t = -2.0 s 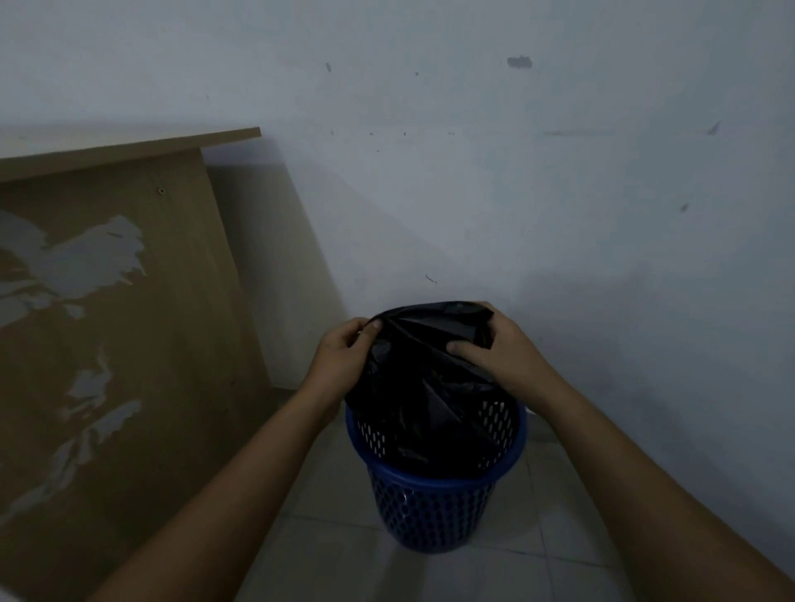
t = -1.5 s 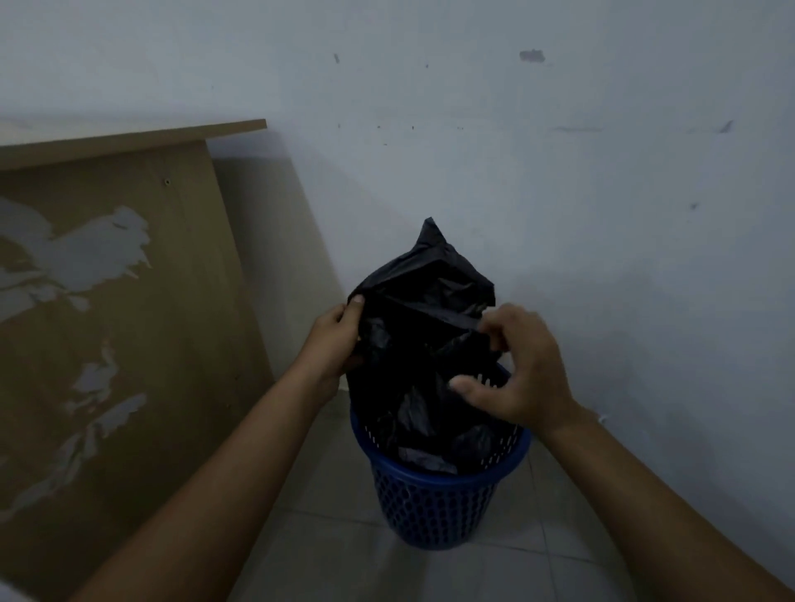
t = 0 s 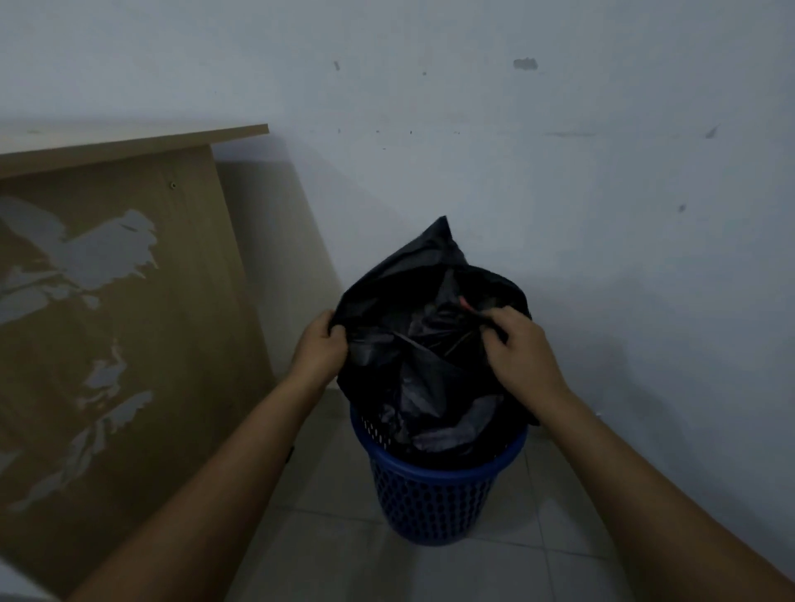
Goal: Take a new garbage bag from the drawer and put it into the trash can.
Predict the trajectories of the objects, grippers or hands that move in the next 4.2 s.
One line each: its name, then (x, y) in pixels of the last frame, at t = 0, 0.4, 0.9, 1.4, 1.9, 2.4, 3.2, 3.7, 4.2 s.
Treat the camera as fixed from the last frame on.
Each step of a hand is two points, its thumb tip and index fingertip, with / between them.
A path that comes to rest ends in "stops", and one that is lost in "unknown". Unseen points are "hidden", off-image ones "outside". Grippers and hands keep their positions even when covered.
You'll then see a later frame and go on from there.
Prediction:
black plastic garbage bag: (431, 354) (450, 375) (448, 375) (441, 382) (459, 433) (432, 414) (426, 418) (429, 419) (434, 415)
blue perforated trash can: (436, 457) (436, 457) (436, 457) (436, 457) (475, 452) (445, 426) (444, 425) (450, 468) (454, 474)
left hand: (339, 324)/(349, 317) (410, 406)/(398, 415) (413, 376)/(396, 374) (358, 355)/(342, 374) (385, 387)/(392, 407) (365, 384)/(361, 405) (379, 421)/(381, 408) (364, 419)/(375, 393) (400, 380)/(384, 389)
right hand: (488, 327)/(471, 318) (495, 318)/(477, 322) (507, 312)/(494, 311) (478, 328)/(468, 313) (407, 433)/(405, 416) (412, 442)/(407, 424) (434, 427)/(449, 446) (464, 385)/(465, 383) (479, 373)/(506, 349)

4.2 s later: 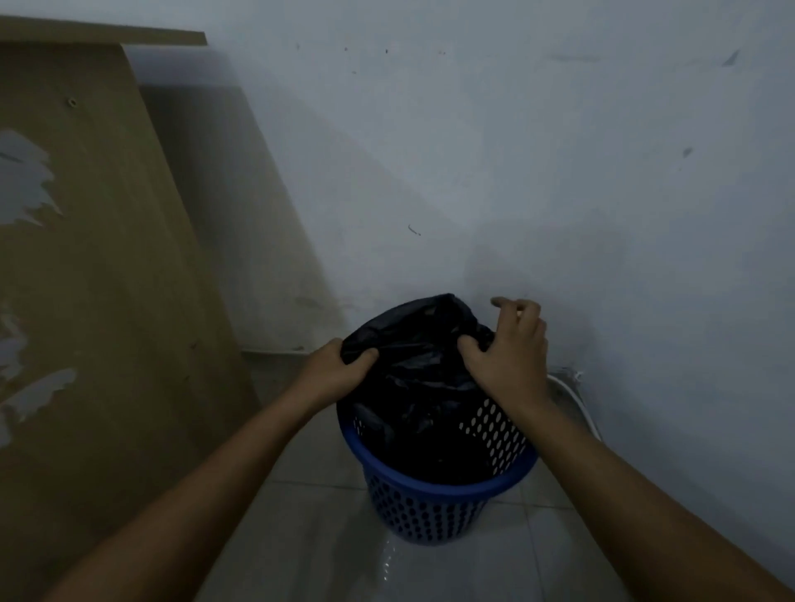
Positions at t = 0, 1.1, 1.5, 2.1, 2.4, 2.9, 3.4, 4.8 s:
black plastic garbage bag: (416, 382) (420, 394) (442, 394) (441, 398) (438, 394) (431, 401) (427, 404) (410, 367)
blue perforated trash can: (434, 441) (434, 441) (434, 441) (434, 441) (434, 441) (434, 441) (434, 437) (405, 417)
left hand: (378, 346)/(361, 356) (347, 323)/(345, 333) (351, 331)/(351, 323) (378, 328)/(382, 333) (372, 324)/(377, 311) (380, 323)/(397, 320) (369, 334)/(381, 341) (393, 374)/(365, 331)
right hand: (465, 336)/(494, 309) (420, 410)/(428, 418) (503, 391)/(480, 373) (502, 329)/(498, 342) (492, 327)/(484, 321) (480, 322)/(467, 317) (489, 327)/(493, 351) (480, 372)/(470, 319)

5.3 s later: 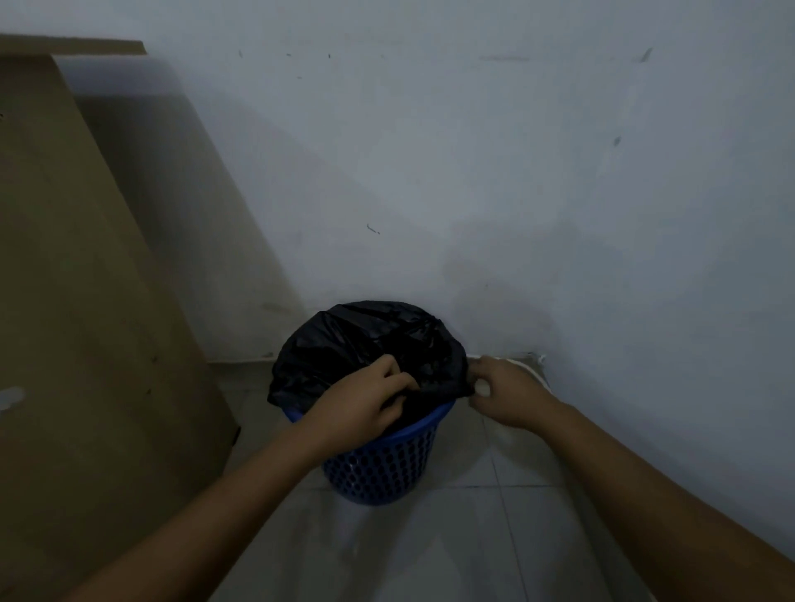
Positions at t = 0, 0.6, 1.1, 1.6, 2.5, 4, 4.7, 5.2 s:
black plastic garbage bag: (369, 360) (374, 372) (368, 387) (382, 389) (409, 453) (407, 468) (374, 432) (376, 404)
blue perforated trash can: (373, 410) (377, 414) (371, 420) (383, 423) (415, 457) (409, 473) (376, 444) (376, 407)
left hand: (405, 395)/(415, 382) (359, 434)/(365, 428) (270, 396)/(271, 410) (280, 379)/(294, 385) (326, 349)/(342, 354) (304, 349)/(321, 384) (298, 384)/(294, 383) (286, 357)/(291, 380)
right hand: (476, 397)/(473, 393) (448, 379)/(458, 386) (433, 376)/(454, 343) (417, 355)/(436, 311) (397, 342)/(404, 335) (437, 330)/(453, 332) (447, 344)/(455, 365) (450, 350)/(467, 353)

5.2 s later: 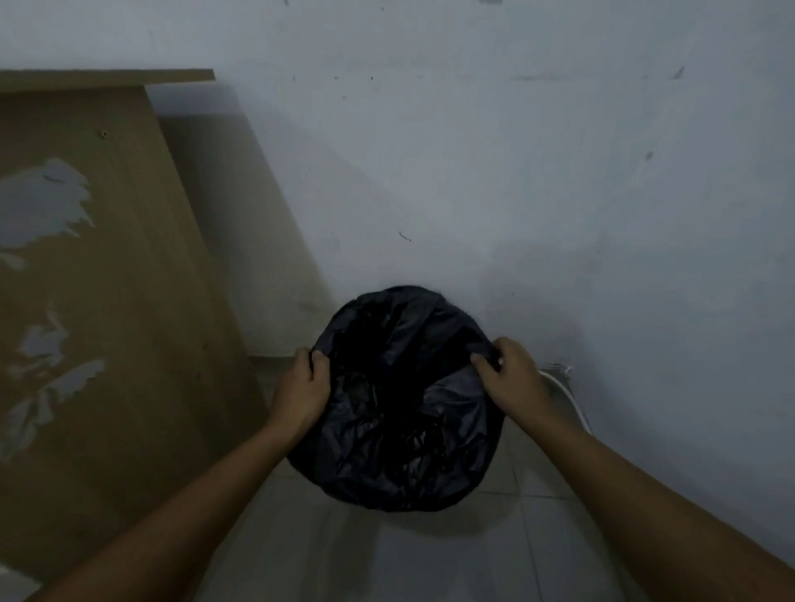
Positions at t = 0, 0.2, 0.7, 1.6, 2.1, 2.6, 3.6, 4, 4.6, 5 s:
black plastic garbage bag: (400, 400) (402, 410) (418, 419) (412, 441) (419, 437) (418, 437) (436, 433) (446, 428) (450, 420) (440, 402)
blue perforated trash can: (400, 405) (402, 413) (416, 417) (408, 437) (414, 433) (413, 432) (432, 434) (440, 428) (444, 421) (435, 404)
left hand: (320, 351)/(323, 372) (333, 349)/(327, 374) (357, 357)/(330, 377) (335, 375)/(323, 375) (343, 368)/(339, 355) (347, 361)/(339, 355) (356, 363)/(356, 358) (363, 357)/(357, 361) (368, 357)/(359, 363) (361, 357)/(351, 363)
right hand: (473, 354)/(490, 358) (428, 370)/(444, 340) (391, 441)/(409, 369) (368, 426)/(393, 374) (397, 395)/(410, 371) (348, 425)/(368, 394) (401, 396)/(406, 390) (389, 461)/(413, 430) (404, 423)/(414, 420) (397, 470)/(424, 445)

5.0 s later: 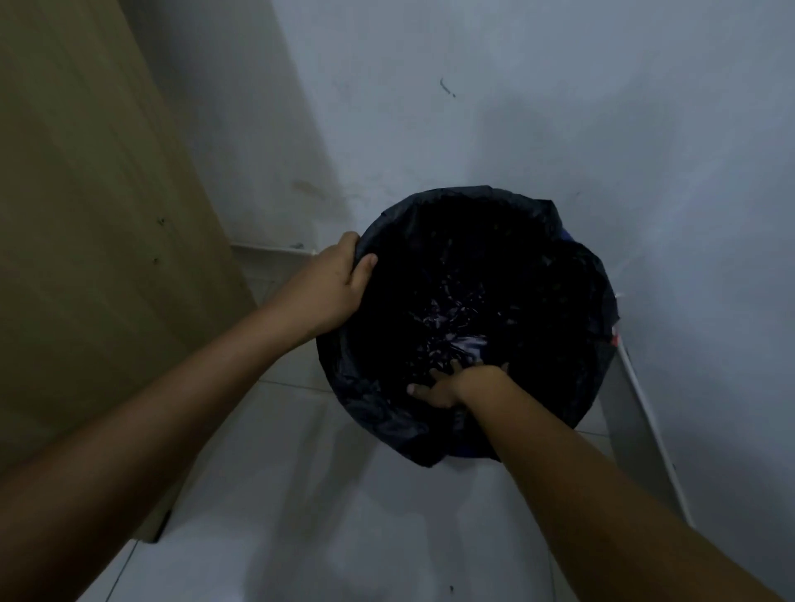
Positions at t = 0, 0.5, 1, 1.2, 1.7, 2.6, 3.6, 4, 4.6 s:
black plastic garbage bag: (467, 323) (463, 336) (465, 352) (462, 357) (468, 355) (426, 331) (418, 270) (427, 266) (426, 263)
blue perforated trash can: (467, 326) (468, 339) (470, 354) (466, 359) (473, 355) (426, 337) (419, 307) stops
left hand: (374, 256)/(360, 264) (384, 260)/(371, 265) (382, 263)/(357, 275) (383, 272)/(366, 282) (387, 269)/(372, 271) (342, 260)/(337, 265) (331, 228)/(321, 253) (307, 250)/(331, 268) (365, 298)/(334, 278)
right hand: (406, 392)/(436, 366) (415, 391)/(436, 361) (376, 357)/(392, 302) (374, 351)/(393, 314) (392, 355)/(402, 319) (517, 240)/(521, 222) (539, 266)/(529, 283) (547, 278)/(535, 289) (530, 292)/(512, 318)

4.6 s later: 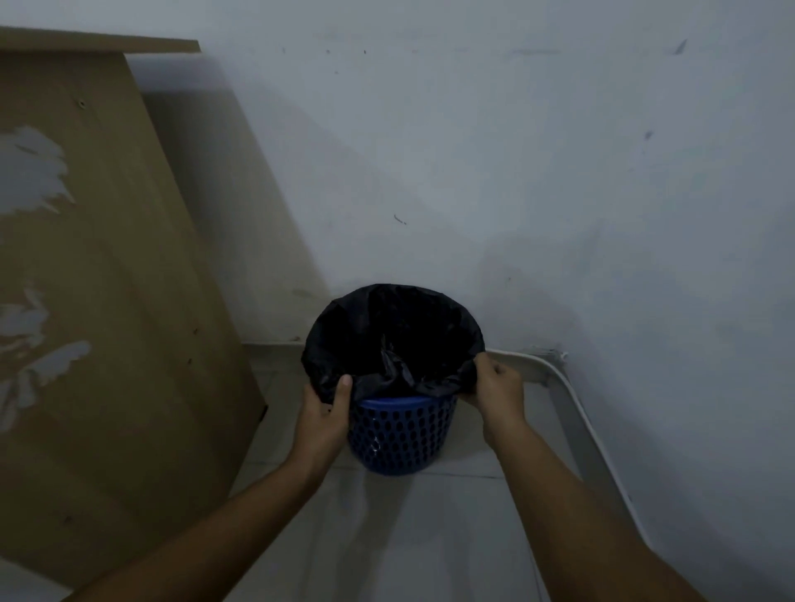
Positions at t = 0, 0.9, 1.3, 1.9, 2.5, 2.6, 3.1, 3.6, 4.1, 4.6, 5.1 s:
left hand: (349, 372)/(326, 361) (342, 380)/(330, 400) (326, 394)/(331, 409) (337, 422)/(347, 450) (376, 416)/(360, 417) (379, 422)/(376, 422) (373, 423)/(360, 420) (390, 419)/(397, 419) (392, 412)/(397, 429) (400, 421)/(402, 431) (402, 422)/(390, 425)
right hand: (475, 356)/(465, 378) (466, 386)/(458, 400) (454, 395)/(446, 409) (422, 408)/(434, 408) (436, 398)/(436, 402) (436, 398)/(437, 401) (418, 409)/(427, 406) (408, 414)/(411, 413) (415, 414)/(417, 414) stops

